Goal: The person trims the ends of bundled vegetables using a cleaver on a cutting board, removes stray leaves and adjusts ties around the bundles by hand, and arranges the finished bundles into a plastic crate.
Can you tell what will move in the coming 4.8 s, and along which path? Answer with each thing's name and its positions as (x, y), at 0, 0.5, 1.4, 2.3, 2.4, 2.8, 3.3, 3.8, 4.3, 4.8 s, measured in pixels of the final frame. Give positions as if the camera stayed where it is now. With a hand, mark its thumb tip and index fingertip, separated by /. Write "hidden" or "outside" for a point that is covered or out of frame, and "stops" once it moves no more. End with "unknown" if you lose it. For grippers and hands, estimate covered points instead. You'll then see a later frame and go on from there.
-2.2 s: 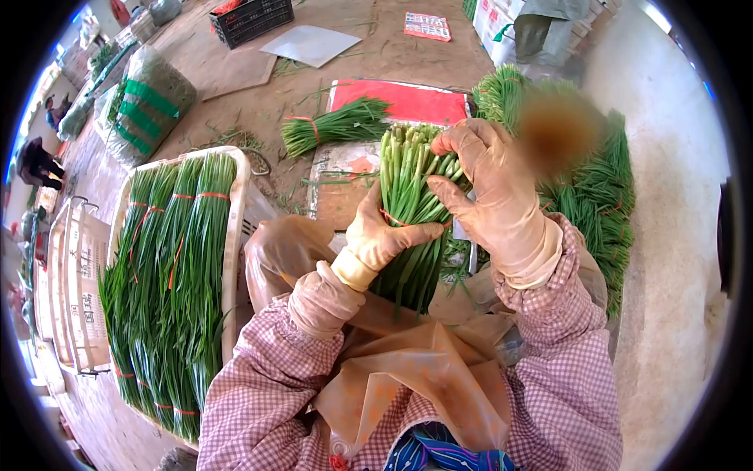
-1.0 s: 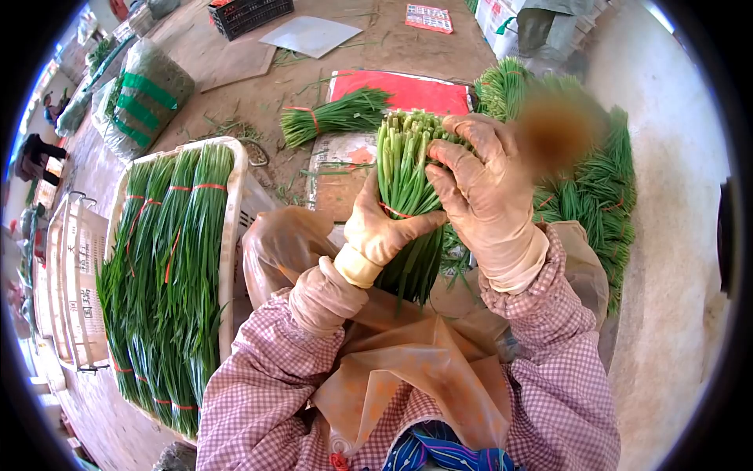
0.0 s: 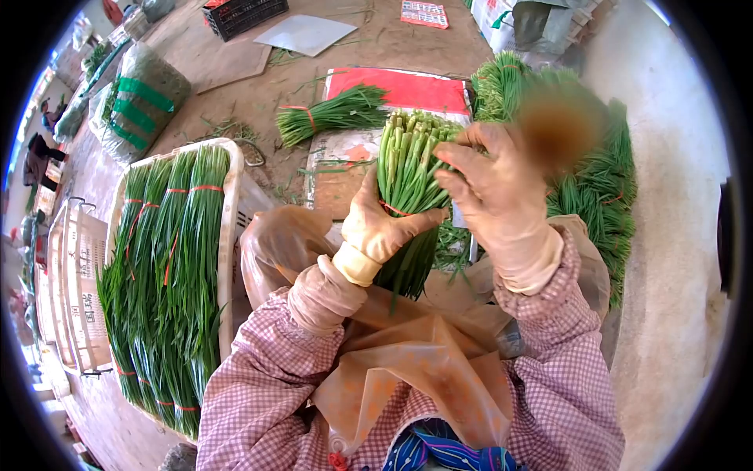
bundle of green chives with red tie: (414, 198) (410, 192) (407, 190) (403, 191) (403, 190) (388, 185) (386, 171) (389, 172) (391, 172) (396, 175)
left hand: (444, 213)/(403, 166) (439, 210)/(400, 154) (429, 207)/(386, 154) (425, 196)/(386, 156) (428, 190)/(387, 154) (429, 198)/(395, 160) (401, 189)/(358, 154) (404, 197)/(361, 159) (406, 197)/(364, 159) (410, 204)/(371, 161)
right hand: (447, 185)/(445, 160) (464, 141)/(465, 134) (437, 162)/(448, 150) (436, 175)/(439, 156) (430, 172)/(431, 153) (416, 158)/(427, 142) (416, 138)/(418, 133) (430, 131)/(421, 117) (413, 146)/(410, 124) (421, 153)/(423, 132)

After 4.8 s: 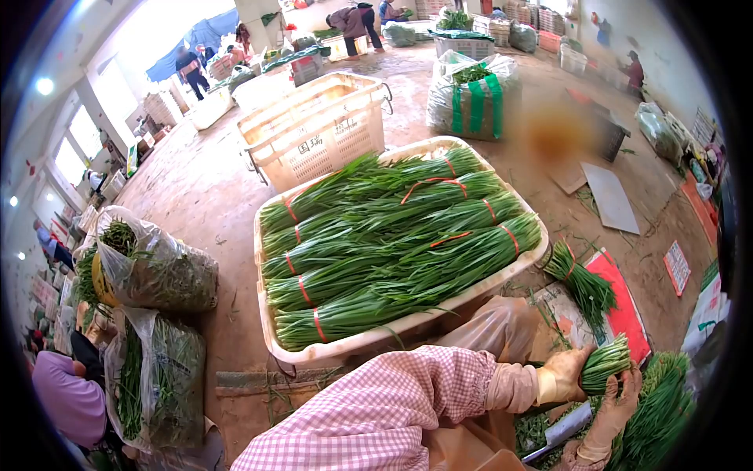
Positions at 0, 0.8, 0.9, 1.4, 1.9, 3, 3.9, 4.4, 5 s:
bundle of green chives with red tie: (594, 372) (594, 374) (594, 372) (592, 372) (592, 373) (589, 381) (579, 379) (583, 383) (579, 389)
left hand: (581, 393)/(593, 350) (581, 396)/(592, 355) (581, 394)/(590, 353) (579, 394)/(589, 352) (577, 396)/(587, 353) (599, 384)/(609, 357) (587, 383)/(587, 349) (604, 374)/(597, 327) (593, 389)/(608, 353)
right hand: (616, 375)/(626, 366) (617, 375)/(630, 364) (614, 371)/(629, 358) (621, 368)/(632, 362) (624, 366)/(632, 362) (595, 403)/(624, 388) (594, 384)/(602, 382) (573, 399)/(605, 379) (580, 405)/(598, 391)

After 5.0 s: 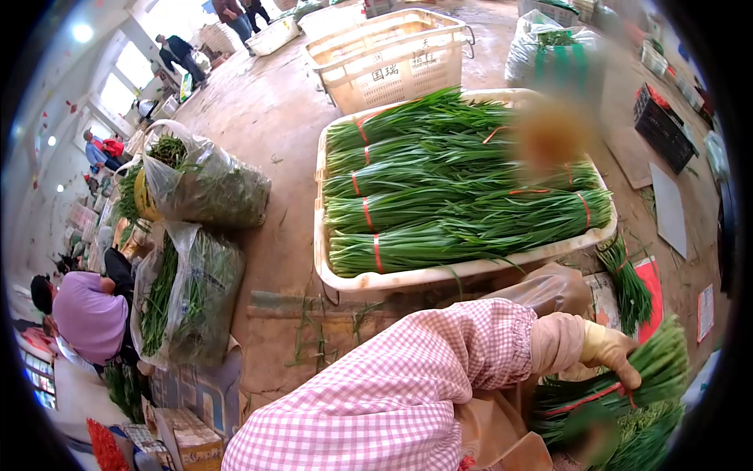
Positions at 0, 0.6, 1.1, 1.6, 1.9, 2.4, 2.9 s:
bundle of green chives with red tie: (612, 389) (626, 367) (627, 370) (613, 364) (611, 362) (622, 351) (614, 357)
left hand: (627, 392)/(644, 362) (650, 366)/(664, 345) (655, 342)/(649, 348) (652, 294)/(655, 313) (650, 286)/(656, 309) (652, 293)/(658, 308) (647, 277)/(656, 290)
right hand: (600, 407)/(616, 400) (569, 398)/(584, 385) (616, 431)/(623, 423) (629, 446)/(622, 444) (597, 457)/(598, 452) (612, 403)/(612, 407) (640, 442)/(643, 441)

